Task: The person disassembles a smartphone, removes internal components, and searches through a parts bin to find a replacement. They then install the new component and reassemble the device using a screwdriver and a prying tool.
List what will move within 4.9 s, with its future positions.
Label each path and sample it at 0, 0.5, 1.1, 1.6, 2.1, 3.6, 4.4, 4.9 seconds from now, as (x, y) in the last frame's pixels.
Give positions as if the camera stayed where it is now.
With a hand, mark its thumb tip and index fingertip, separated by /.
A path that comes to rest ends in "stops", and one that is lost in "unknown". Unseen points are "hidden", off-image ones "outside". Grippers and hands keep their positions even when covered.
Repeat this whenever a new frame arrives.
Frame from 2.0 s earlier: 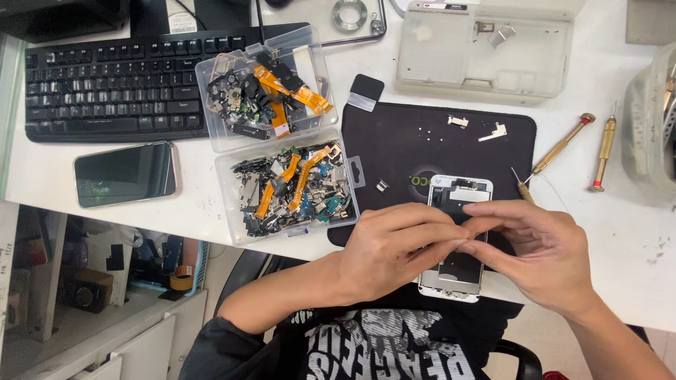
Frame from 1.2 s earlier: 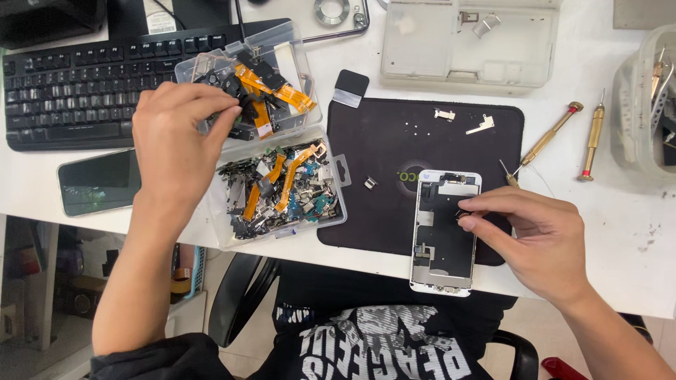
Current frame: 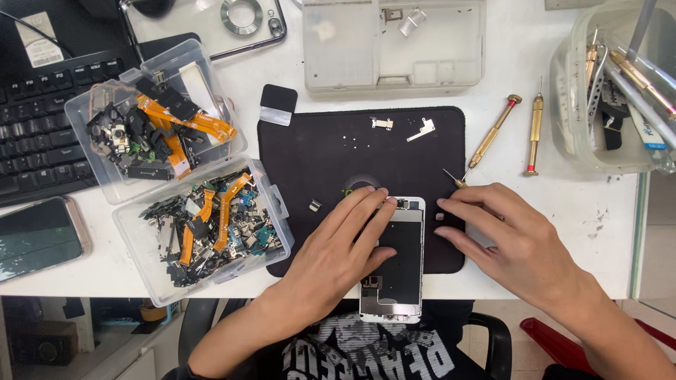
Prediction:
clear hinged box of spare parts: (180, 174) (180, 174) (165, 171) (170, 175) stops
small black earpiece speaker: (439, 216) (439, 216) (439, 216) (439, 216) (482, 227) (404, 207) (401, 209) (398, 206)
left hand: (391, 255)/(391, 200) (365, 234)/(362, 204) (280, 238)/(268, 212) (396, 234)/(400, 195) (394, 243)/(401, 222) (378, 239)/(393, 208) (377, 239)/(385, 212) (376, 239)/(385, 214)
right hand: (446, 231)/(445, 205) (447, 226)/(443, 196) (449, 226)/(440, 200) (442, 223)/(442, 192) (485, 231)/(468, 221) (415, 217)/(415, 200) (411, 220)/(413, 203) (403, 216)/(406, 199)

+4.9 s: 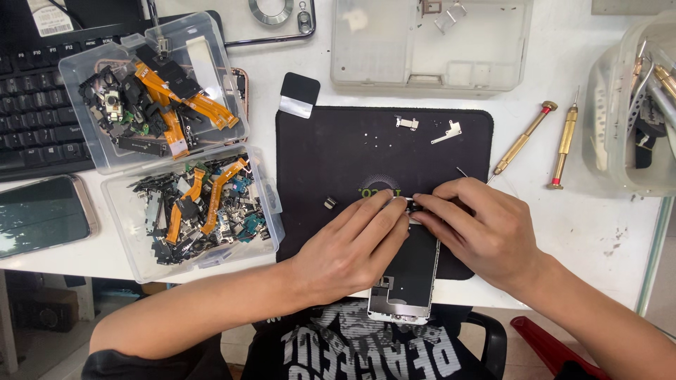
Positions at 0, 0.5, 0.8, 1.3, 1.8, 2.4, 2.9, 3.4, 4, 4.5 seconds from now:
left hand: (388, 237)/(399, 213) (388, 245)/(404, 214) (384, 245)/(406, 209) (388, 255)/(406, 216) (380, 249)/(405, 212) (387, 246)/(406, 212) (394, 245)/(404, 212) (393, 249)/(404, 216) (388, 250)/(409, 212) (385, 247)/(408, 211)
right hand: (418, 215)/(423, 197) (426, 221)/(426, 200) (431, 228)/(434, 217) (430, 231)/(424, 213) (427, 230)/(425, 210) (420, 224)/(414, 207) (426, 223)/(422, 205) (431, 234)/(427, 213) (433, 227)/(430, 211) (437, 232)/(428, 212)

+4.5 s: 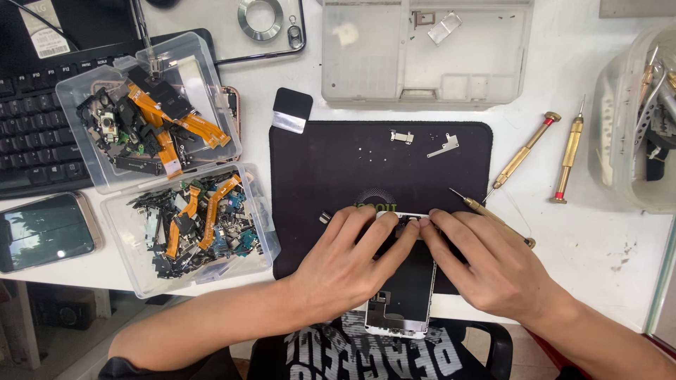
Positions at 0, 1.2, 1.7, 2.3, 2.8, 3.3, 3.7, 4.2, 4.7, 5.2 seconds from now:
short silver metal bracket: (401, 137) (401, 137) (400, 140) (422, 209) (412, 219) (413, 218) (412, 217) (414, 216) (418, 216) (421, 218)
brass screwdriver with dark cap: (494, 220) (496, 196) (559, 202) stops
gold screwdriver with red-ringed cap: (524, 151) (535, 126) (569, 108) stops
left hand: (385, 257)/(407, 221) (396, 252)/(413, 213) (393, 255)/(415, 216) (391, 258)/(412, 214) (388, 255)/(411, 213) (369, 268)/(410, 226) (373, 258)/(407, 219) (370, 254)/(409, 214) (384, 255)/(412, 215) (375, 254)/(413, 212)
right hand: (438, 242)/(428, 221) (503, 193)/(511, 180) (425, 149)/(422, 136) (436, 201)/(434, 192) (430, 218)/(427, 209) (430, 220)/(429, 209) (423, 222)/(425, 213) (434, 226)/(429, 217) (433, 227)/(430, 217) (440, 223)/(437, 212)

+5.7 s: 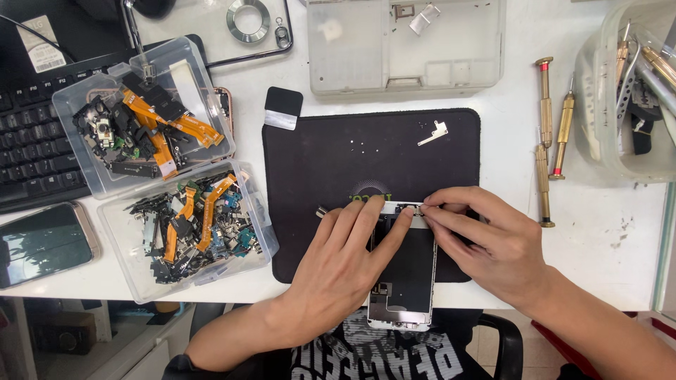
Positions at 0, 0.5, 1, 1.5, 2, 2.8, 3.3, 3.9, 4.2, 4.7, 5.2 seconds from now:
brass screwdriver with dark cap: (543, 185) (543, 185) (543, 185) (562, 177) (499, 131) (420, 133) (420, 136) (476, 215) (469, 209) (463, 209) (458, 209)
left hand: (366, 250)/(402, 208) (368, 253)/(401, 209) (363, 250)/(401, 207) (399, 251)/(402, 209) stops
right hand: (431, 218)/(424, 208) (429, 218)/(422, 205) (486, 199)/(488, 187) (571, 218)/(583, 220) (548, 98)/(527, 130) (403, 134)/(441, 88) (403, 134)/(441, 85) (457, 199)/(512, 178) (447, 196)/(495, 173) (439, 200)/(484, 176) (437, 200)/(480, 176)

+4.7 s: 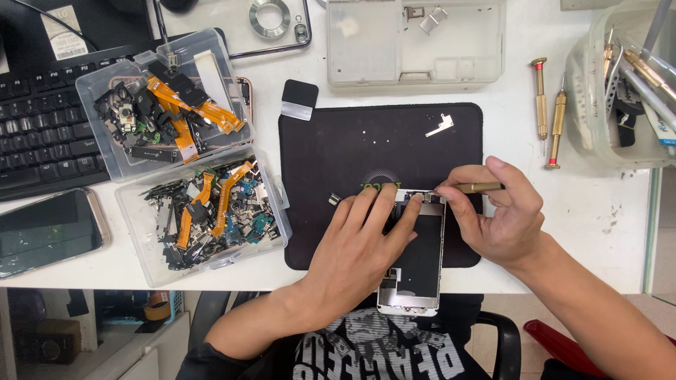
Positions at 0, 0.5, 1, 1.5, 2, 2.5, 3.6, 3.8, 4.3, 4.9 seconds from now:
brass screwdriver with dark cap: (475, 188) (471, 189) (471, 189) (437, 194) (422, 196) hidden hidden (499, 184) (426, 119) (414, 119)
right hand: (446, 189)/(492, 162) (444, 189)/(488, 162) (443, 189)/(487, 163) (434, 203)/(443, 185) (448, 207)/(435, 189) (430, 207)/(425, 178) (442, 211)/(411, 163) (465, 185)/(495, 121) (410, 122)/(437, 80) (402, 121)/(420, 85)

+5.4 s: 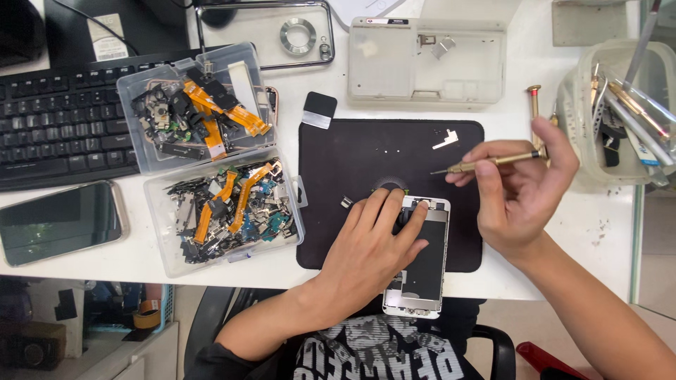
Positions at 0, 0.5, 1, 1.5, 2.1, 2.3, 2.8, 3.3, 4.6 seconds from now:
brass screwdriver with dark cap: (494, 161) (490, 178) (492, 180) (454, 200) (445, 196) (430, 197) hidden hidden (452, 138)
right hand: (479, 162)/(528, 124) (479, 179)/(518, 151) (481, 179)/(518, 154) (445, 201)/(474, 177) (436, 198)/(458, 172) (431, 199)/(436, 178) (423, 203)/(432, 188) (424, 208)/(408, 182) (440, 139)/(460, 106)

